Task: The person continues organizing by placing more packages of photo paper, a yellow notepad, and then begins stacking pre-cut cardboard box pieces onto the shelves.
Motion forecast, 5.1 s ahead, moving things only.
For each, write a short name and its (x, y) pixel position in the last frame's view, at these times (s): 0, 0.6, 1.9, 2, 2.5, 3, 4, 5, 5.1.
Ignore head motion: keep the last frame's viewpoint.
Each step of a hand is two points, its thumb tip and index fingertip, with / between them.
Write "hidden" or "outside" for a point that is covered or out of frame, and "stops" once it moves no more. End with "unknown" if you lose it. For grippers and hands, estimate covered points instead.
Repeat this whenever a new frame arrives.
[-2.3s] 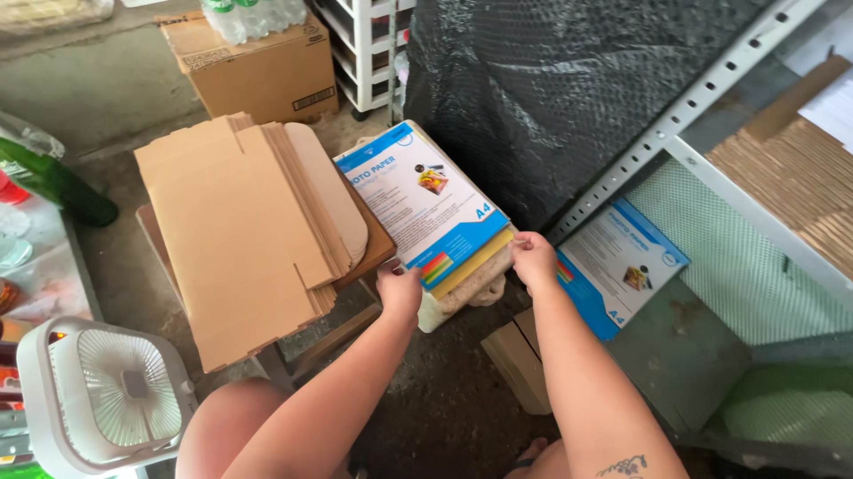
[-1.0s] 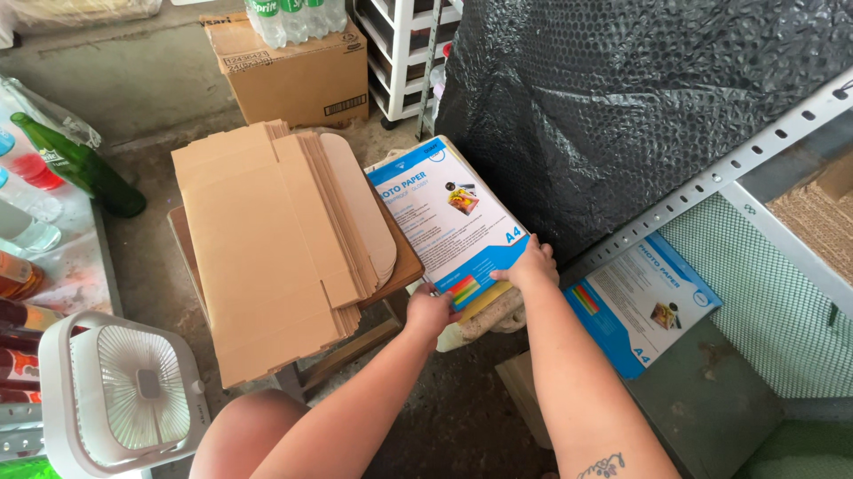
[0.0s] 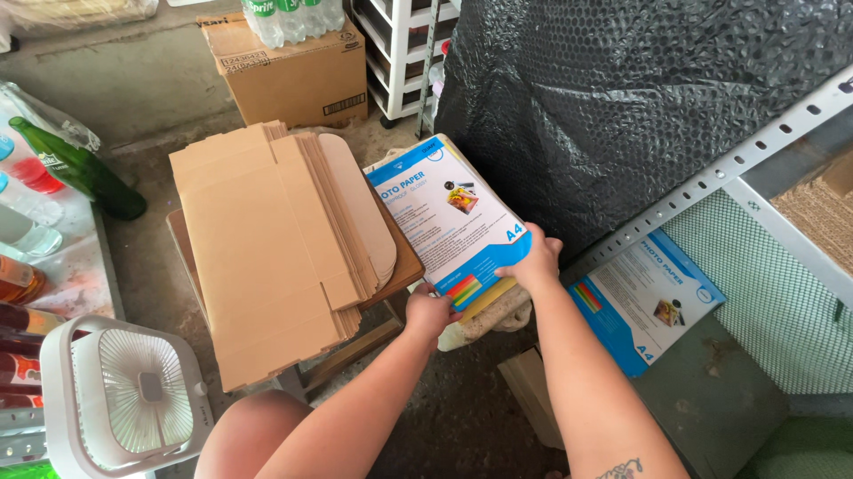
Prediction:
blue and white A4 photo paper pack: (448, 220) (454, 219) (491, 234) (492, 235) (500, 249) (522, 280) (614, 362) (667, 304) (674, 298)
left hand: (447, 293)/(439, 289) (447, 297)/(439, 287) (467, 296)/(450, 284) (469, 297)/(451, 285) (477, 318)/(459, 294) (499, 344)/(488, 337) (598, 438)/(583, 427) (613, 311)/(612, 316) (610, 300)/(612, 305)
right hand: (495, 273)/(528, 227) (533, 250)/(545, 233) (566, 281)/(574, 276) (565, 285)/(574, 282) (580, 291)/(582, 280) (605, 321)/(607, 313) (700, 416)/(702, 408) (679, 383)/(688, 383) (672, 374)/(683, 375)

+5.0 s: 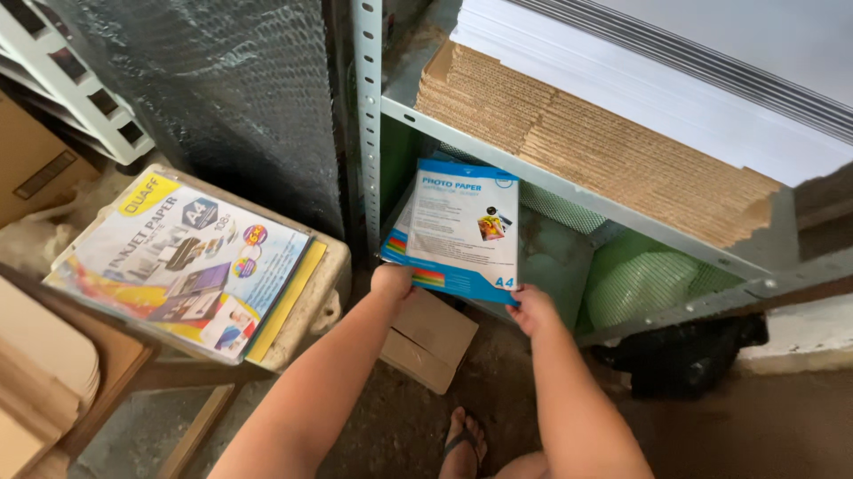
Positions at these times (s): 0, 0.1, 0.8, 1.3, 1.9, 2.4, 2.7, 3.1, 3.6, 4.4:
blue and white A4 photo paper pack: (464, 229) (467, 218) (452, 212) (451, 213) (420, 234) stops
white and yellow Quaff inkjet paper pack: (183, 263) (183, 263) (183, 263) (183, 263) (183, 263) (183, 263) (183, 263) (200, 256) (195, 257) (224, 274)
left hand: (410, 269)/(414, 273) (404, 259)/(411, 262) (409, 251)/(384, 245) (422, 263)/(400, 250) (396, 297)/(389, 295) (267, 321)/(270, 317) (220, 342)/(199, 340) (220, 350)/(192, 343) (214, 352)/(189, 342) (249, 354)/(239, 357)
right hand: (512, 290)/(519, 284) (504, 284)/(512, 280) (482, 279)/(488, 276) (478, 280)/(490, 279) (459, 270)/(467, 265) (363, 254)/(362, 252) (323, 257)/(326, 245) (299, 258)/(306, 232) (294, 252)/(300, 235) (317, 253)/(319, 241)

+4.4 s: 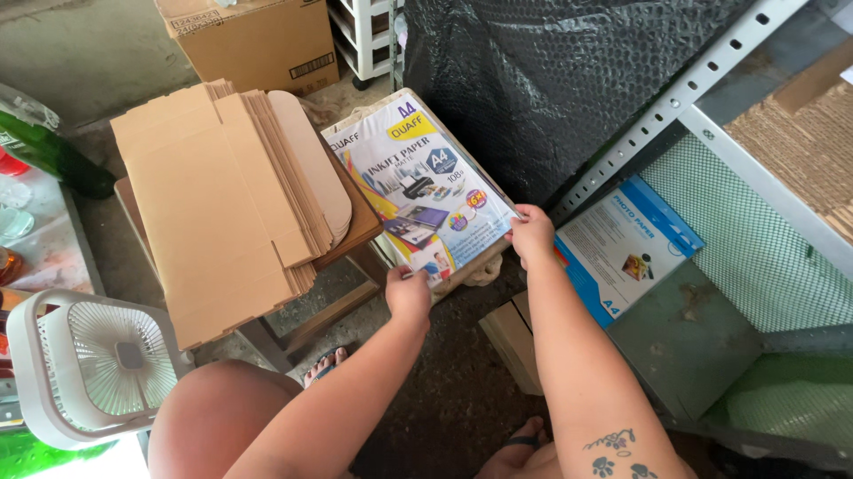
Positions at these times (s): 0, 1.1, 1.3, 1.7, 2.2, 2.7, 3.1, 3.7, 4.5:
white and yellow Quaff inkjet paper pack: (429, 200) (478, 255) (488, 268) (519, 296) (586, 345) (637, 322) (657, 284) (651, 251) (636, 250)
left hand: (427, 274)/(415, 272) (496, 334)/(476, 323) (515, 349)/(492, 332) (553, 392)/(535, 365) (600, 435)/(587, 403) (598, 368)/(585, 346) (594, 294)/(592, 281) (582, 239)/(576, 239) (607, 257)/(584, 261)
right hand: (514, 218)/(518, 208) (557, 272)/(558, 259) (569, 285)/(569, 271) (608, 323)/(604, 306) (669, 390)/(662, 374) (689, 394)/(695, 382) (671, 361)/(679, 356) (641, 318)/(648, 320) (628, 311)/(647, 311)

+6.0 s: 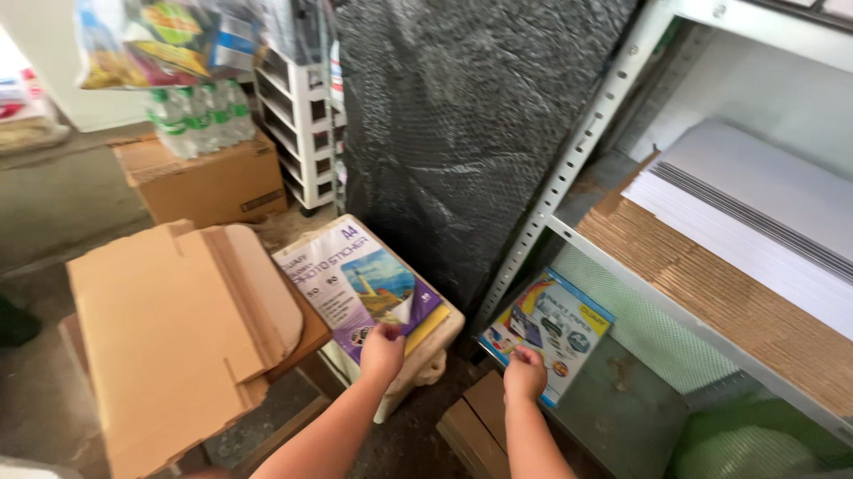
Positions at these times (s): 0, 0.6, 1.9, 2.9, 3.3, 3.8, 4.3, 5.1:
white and purple Quaff photo sticker pack: (357, 285) (357, 285) (361, 287) (363, 292) (380, 316) (395, 340) (426, 368) (483, 411)
left hand: (400, 339)/(399, 332) (374, 377)/(366, 337) (371, 357)/(369, 338) (364, 354)/(336, 339) (386, 387)/(355, 367) (379, 401)/(379, 407) (425, 435)/(407, 425) outside/(479, 469)
right hand: (515, 352)/(514, 348) (392, 351)/(395, 327) (380, 363)/(381, 334) (387, 346)/(394, 334) (450, 335)/(465, 319) (466, 356)/(465, 348) (504, 369)/(500, 363) (566, 412)/(557, 398)

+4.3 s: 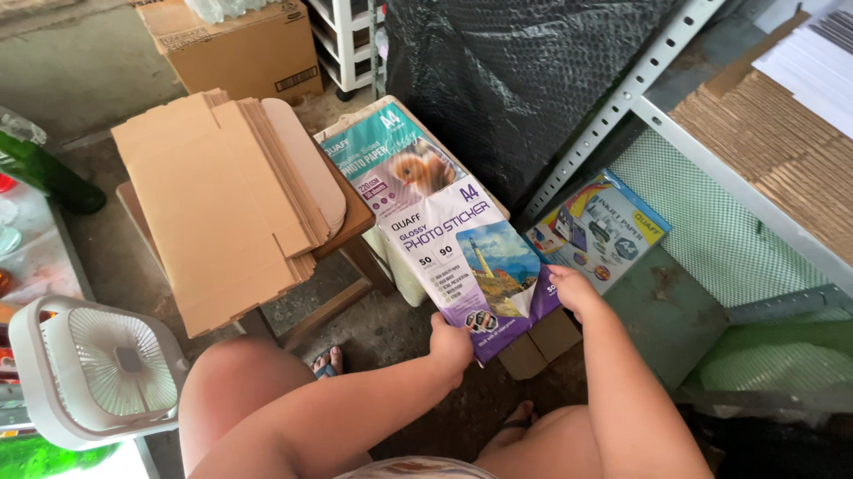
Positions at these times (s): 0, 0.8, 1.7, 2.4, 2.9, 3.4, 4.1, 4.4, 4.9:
white and purple Quaff photo sticker pack: (472, 266) (528, 311) (597, 307) (609, 261) (594, 243) (599, 238) stops
left hand: (470, 328)/(452, 318) (533, 387)/(520, 362) (572, 347)/(558, 333) (561, 272)/(555, 257) (550, 237)/(539, 239) (564, 240)/(548, 243) (562, 278)/(552, 277) (514, 242)/(513, 237) (460, 251)/(446, 218)
right hand: (553, 273)/(548, 267) (615, 319)/(606, 305) (661, 356)/(663, 345) (623, 332)/(626, 327) (583, 317)/(597, 314) (611, 298)/(618, 298) (602, 312)/(612, 314) (574, 301)/(576, 298) (510, 264)/(513, 252)

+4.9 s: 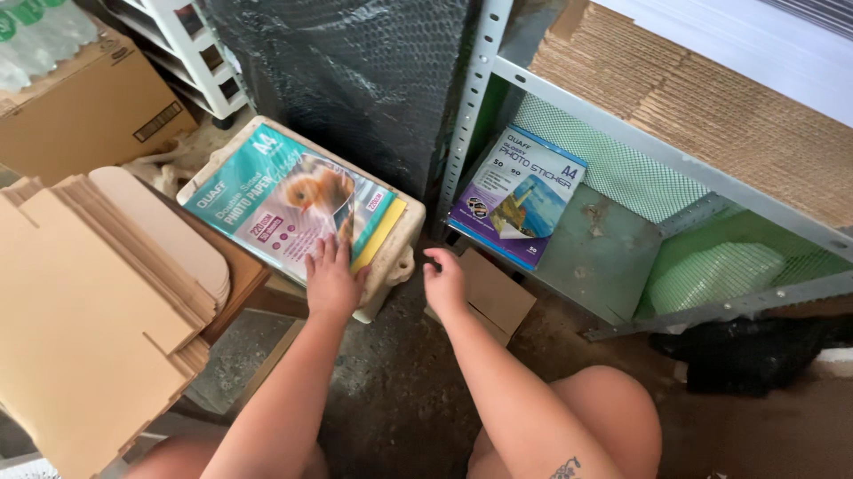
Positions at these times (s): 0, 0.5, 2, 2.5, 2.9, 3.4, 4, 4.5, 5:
teal Quaff double-sided photo paper pack with chick picture: (291, 202) (291, 202) (355, 251) (367, 277) (374, 279) (378, 281) (382, 291) (443, 307) (517, 286)
left hand: (371, 269)/(346, 238) (364, 266)/(341, 240) (411, 310)/(426, 279) (334, 318)/(310, 306) (337, 340)/(329, 332) (338, 347)/(329, 331) (330, 361)/(326, 340) (375, 355)/(380, 337) (446, 313)/(451, 300)
right hand: (428, 266)/(426, 252) (388, 292)/(379, 261) (445, 240)/(461, 236) (443, 282)/(448, 274) (441, 307)/(446, 295) (440, 322)/(443, 299) (457, 346)/(450, 315) (519, 368)/(507, 347) (583, 356)/(575, 332)

